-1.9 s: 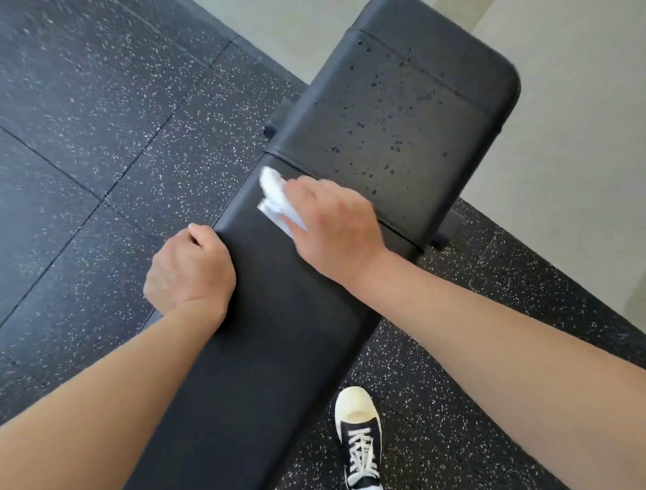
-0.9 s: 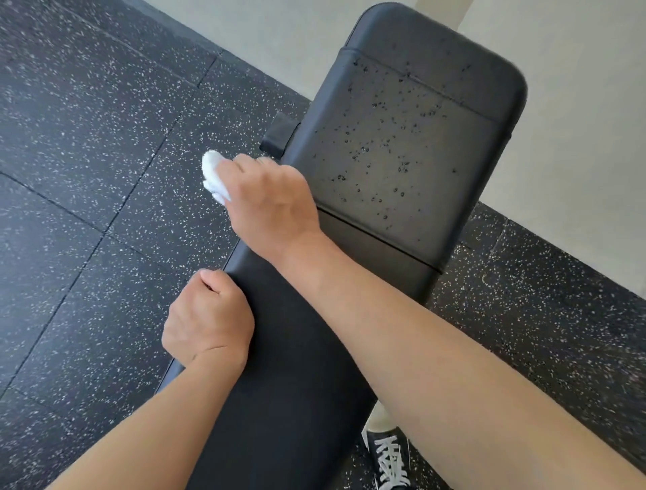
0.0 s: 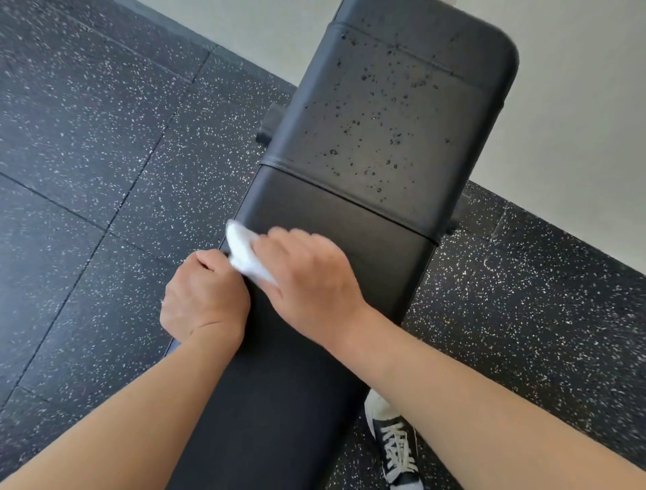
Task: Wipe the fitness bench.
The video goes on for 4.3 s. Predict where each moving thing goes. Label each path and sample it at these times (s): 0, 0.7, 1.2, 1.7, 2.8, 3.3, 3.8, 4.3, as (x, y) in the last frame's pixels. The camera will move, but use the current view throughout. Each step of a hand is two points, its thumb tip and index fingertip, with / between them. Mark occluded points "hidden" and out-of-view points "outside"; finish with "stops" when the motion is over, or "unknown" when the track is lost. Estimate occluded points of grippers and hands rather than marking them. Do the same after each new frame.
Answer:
white cleaning cloth: (246, 254) (187, 297) (188, 257) (214, 190) (129, 350) (199, 243) (110, 409) (103, 426)
left hand: (194, 258)/(214, 275) (178, 313)/(201, 328) (129, 375)/(167, 384) (127, 383)/(143, 406) (136, 387)/(158, 398) (126, 404)/(141, 438) outside outside
right hand: (253, 251)/(255, 235) (198, 300)/(204, 289) (183, 261)/(216, 258) (199, 191)/(234, 179) (136, 356)/(154, 352) (183, 244)/(216, 237) (102, 428)/(128, 398) (102, 441)/(125, 416)

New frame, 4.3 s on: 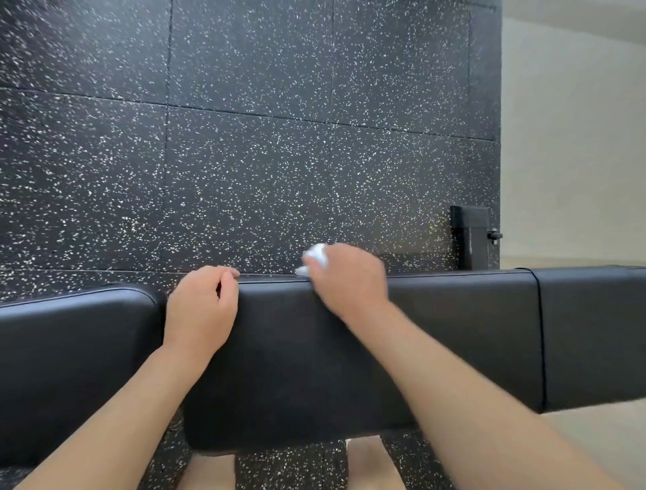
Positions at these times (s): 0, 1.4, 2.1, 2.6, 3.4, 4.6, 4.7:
white cleaning cloth: (314, 258) (171, 389) (510, 330) (466, 392) (472, 432) (457, 434) (449, 433)
left hand: (223, 273)/(238, 276) (156, 322)/(168, 298) (409, 317)/(416, 282) (493, 301)/(467, 282) (487, 293)/(458, 267) stops
right hand: (305, 264)/(328, 269) (183, 394)/(193, 384) (513, 336)/(519, 344) (472, 396)/(477, 400) (482, 431)/(467, 431) (467, 433)/(457, 426) (456, 433)/(447, 428)

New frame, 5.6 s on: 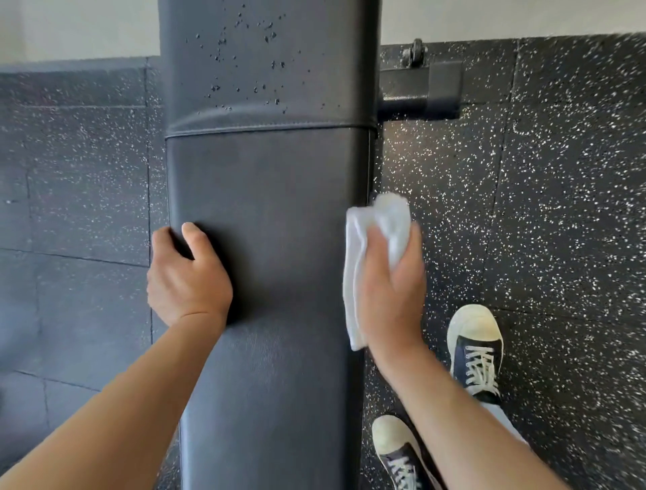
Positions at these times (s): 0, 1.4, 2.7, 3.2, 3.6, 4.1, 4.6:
white cleaning cloth: (373, 242) (367, 420) (364, 432) (366, 374) outside (315, 276) (178, 386)
left hand: (174, 229)/(181, 248) (209, 404)/(170, 375) (209, 404)/(172, 375) (207, 403)/(170, 375) (207, 402)/(170, 374) (208, 401)/(171, 376) (213, 398)/(176, 374)
right hand: (371, 229)/(372, 230) (364, 420)/(365, 406) (363, 429)/(365, 418) (366, 365)/(367, 367) outside (299, 280)/(341, 261) (179, 388)/(180, 364)

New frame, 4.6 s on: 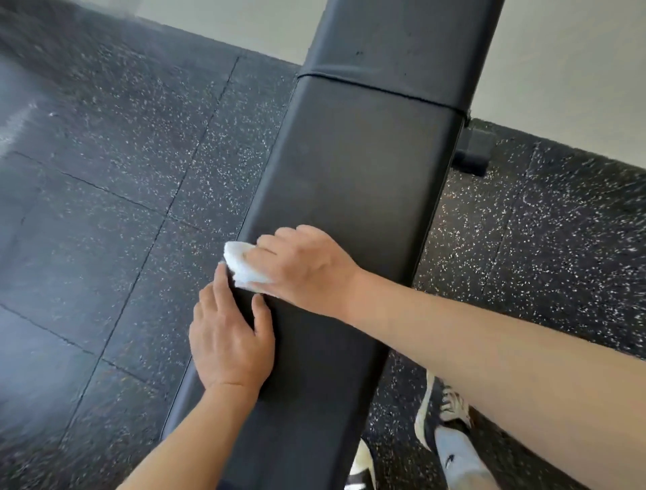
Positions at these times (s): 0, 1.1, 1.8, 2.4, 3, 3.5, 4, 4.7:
white cleaning cloth: (243, 264) (206, 238) (220, 195) (405, 94) (285, 35) (428, 16) (406, 68) (394, 52)
left hand: (256, 297)/(223, 269) (256, 297)/(220, 277) (210, 264)/(233, 260) (282, 84)/(302, 111) (276, 103)/(290, 120) (276, 103)/(288, 119) stops
right hand: (246, 263)/(250, 247) (205, 232)/(219, 218) (215, 188)/(229, 175) (411, 85)/(427, 91) (297, 43)/(305, 35) (431, 2)/(444, 7) (422, 62)/(425, 49) (400, 38)/(415, 51)

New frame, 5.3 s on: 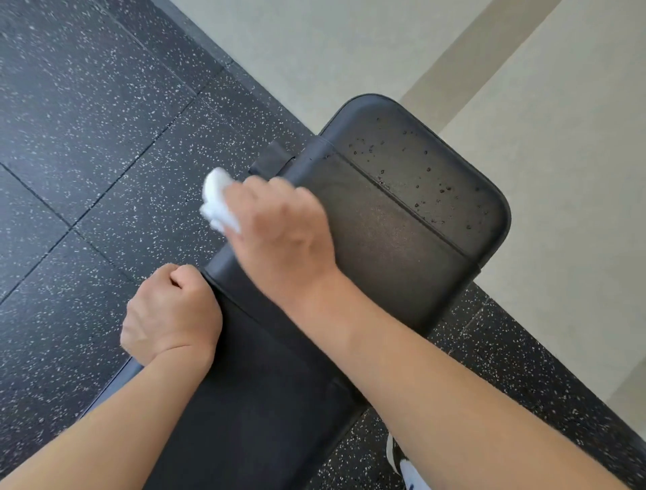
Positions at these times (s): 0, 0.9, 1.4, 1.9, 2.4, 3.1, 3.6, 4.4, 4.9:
white cleaning cloth: (218, 202) (272, 156) (222, 213) (190, 240) (184, 240) (238, 292) (339, 208) (385, 304) (478, 291)
left hand: (169, 282)/(183, 300) (171, 280)/(189, 294) (173, 274)/(195, 288) (180, 272)/(200, 277) (176, 275)/(195, 283) (175, 269)/(190, 294) (176, 270)/(186, 296) (288, 290)/(293, 238) (326, 274)/(333, 224)
right hand: (220, 208)/(226, 192) (263, 157)/(290, 154) (210, 219)/(242, 205) (186, 240)/(214, 238) (185, 243)/(217, 242) (252, 295)/(266, 292) (339, 213)/(361, 214) (390, 312)/(402, 323) (493, 279)/(485, 290)

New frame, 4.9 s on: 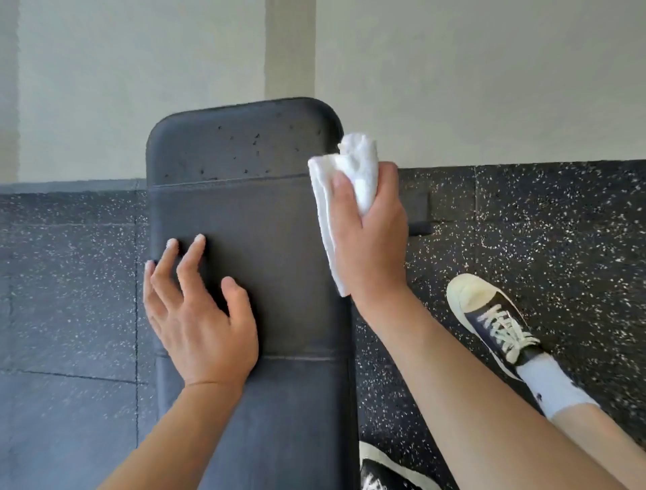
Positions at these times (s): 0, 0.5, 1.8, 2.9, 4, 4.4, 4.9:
white cleaning cloth: (343, 190) (349, 288) (337, 278) (101, 156) (180, 165) (145, 124) (152, 123)
left hand: (224, 282)/(198, 242) (225, 285)/(197, 244) (225, 286)/(195, 243) (225, 281)/(195, 244) (154, 254)/(146, 236) (133, 232)/(168, 242) (140, 235)/(167, 244)
right hand: (338, 171)/(353, 183) (343, 282)/(350, 290) (327, 272)/(344, 283) (116, 166)/(107, 150) (174, 165)/(198, 151) (134, 119)/(157, 117) (131, 133)/(163, 127)

